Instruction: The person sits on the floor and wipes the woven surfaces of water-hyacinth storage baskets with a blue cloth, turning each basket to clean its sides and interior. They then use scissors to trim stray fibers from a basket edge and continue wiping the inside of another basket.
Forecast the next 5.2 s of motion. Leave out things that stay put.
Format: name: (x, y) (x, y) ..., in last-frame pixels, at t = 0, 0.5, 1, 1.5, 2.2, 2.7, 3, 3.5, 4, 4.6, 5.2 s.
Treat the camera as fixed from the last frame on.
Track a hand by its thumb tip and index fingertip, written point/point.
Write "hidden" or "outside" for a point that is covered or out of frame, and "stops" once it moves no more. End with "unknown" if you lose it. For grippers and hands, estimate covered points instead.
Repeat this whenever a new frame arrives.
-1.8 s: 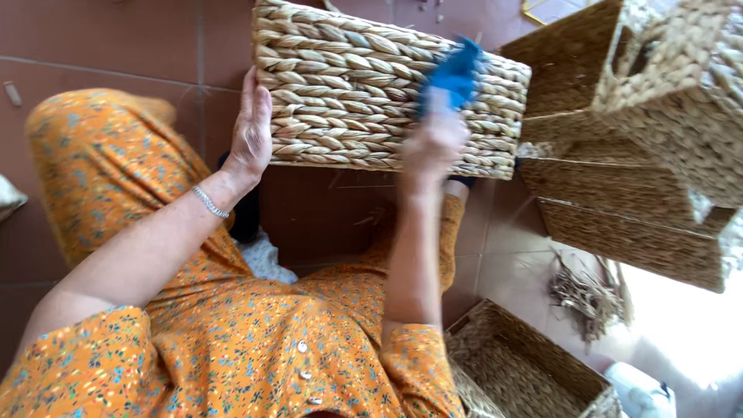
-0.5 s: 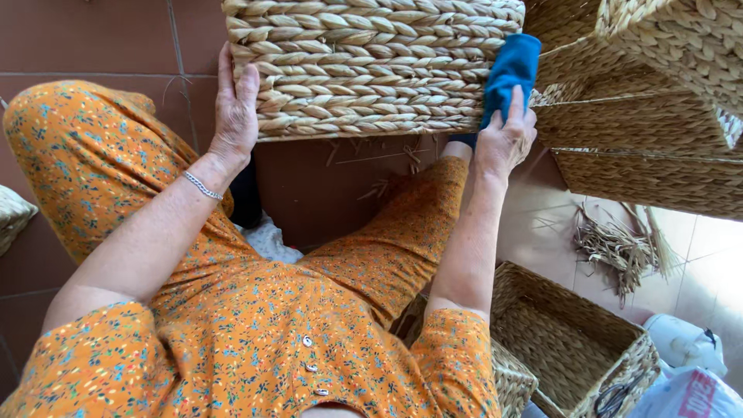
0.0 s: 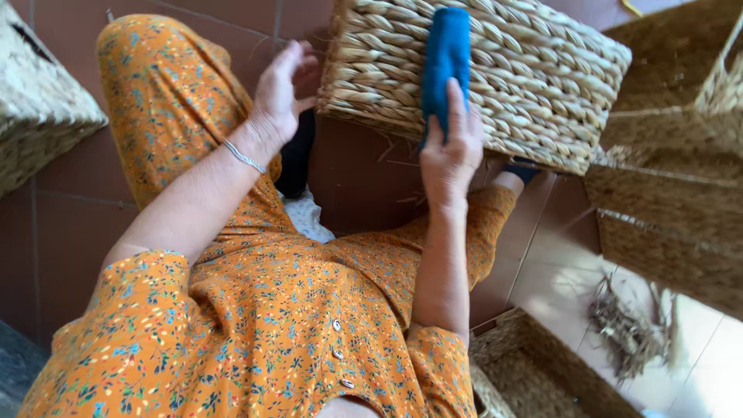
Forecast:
woven water-hyacinth basket: (470, 79) (469, 69) (472, 79) (452, 79) (430, 80) (420, 67) (403, 103) (397, 105) (400, 121) (401, 124) (409, 120)
blue cloth: (447, 67) (463, 77) (312, 73) (553, 119) (571, 174) (530, 150) (530, 155) (508, 167) (292, 132) (292, 135) (457, 193)
left hand: (300, 42)/(319, 39) (348, 98)/(346, 96) (337, 118)/(321, 90) (324, 97)/(314, 26) (324, 96)/(324, 61) (298, 23)/outside outside (288, 61)/(280, 34) (278, 53)/(277, 32) (277, 53)/(278, 34) (292, 61)/(289, 41)
right hand: (431, 118)/(446, 82) (453, 123)/(474, 89) (357, 140)/(335, 101) (499, 145)/(530, 121) (565, 176)/(599, 169) (542, 139)/(566, 124) (537, 155)/(555, 139) (490, 186)/(518, 170) (309, 187)/(309, 153) (295, 185)/(307, 150) (437, 216)/(451, 194)

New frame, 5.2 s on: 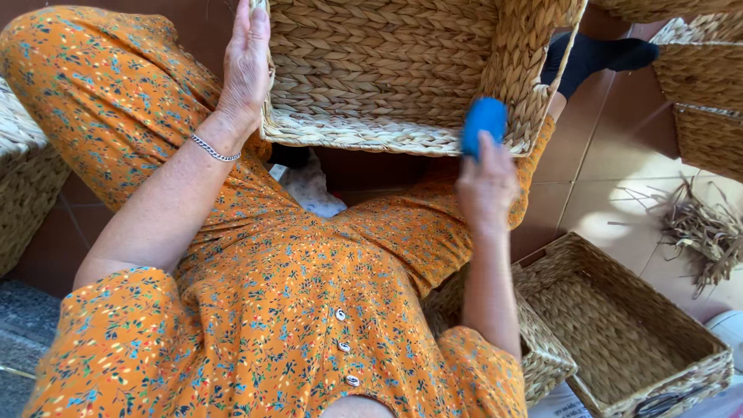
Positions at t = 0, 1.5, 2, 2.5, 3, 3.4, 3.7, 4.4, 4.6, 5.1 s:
woven water-hyacinth basket: (406, 56) (377, 42) (386, 46) (361, 41) (354, 32) (356, 36) (355, 33) stops
blue cloth: (483, 125) (556, 1) (521, 167) (526, 127) (510, 128) stops
left hand: (258, 15)/outside (252, 61)/(226, 1) (257, 47)/outside (267, 40)/outside (521, 62)/(520, 54) (526, 40)/(512, 65) (541, 10)/(530, 31) (525, 25)/(526, 37) (522, 48)/(519, 55) (498, 91)/(508, 80)
right hand: (462, 156)/(475, 128) outside (518, 191)/(534, 161) (523, 144)/(544, 122) (491, 148)/(520, 127) stops

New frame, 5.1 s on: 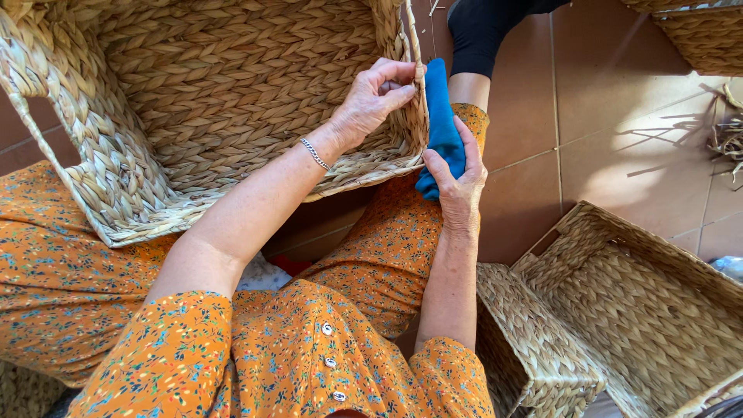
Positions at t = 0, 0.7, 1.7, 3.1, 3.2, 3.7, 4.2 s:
woven water-hyacinth basket: (232, 99) (255, 82) (294, 57) (287, 60) (285, 60) (298, 57) (293, 57)
blue cloth: (441, 128) (457, 118) (90, 13) (344, 90) (353, 107) (358, 110) (351, 113)
left hand: (416, 90)/(424, 75) (376, 122)/(376, 91) (260, 188)/(201, 156) (126, 4)/outside (117, 5)/outside (138, 3)/(134, 12) (133, 25)/(115, 17)
right hand: (428, 152)/(453, 118) (447, 144)/(468, 112) (142, 15)/(84, 8) (359, 107)/(361, 75) (365, 126)/(369, 96) (372, 132)/(378, 103) (365, 131)/(370, 104)

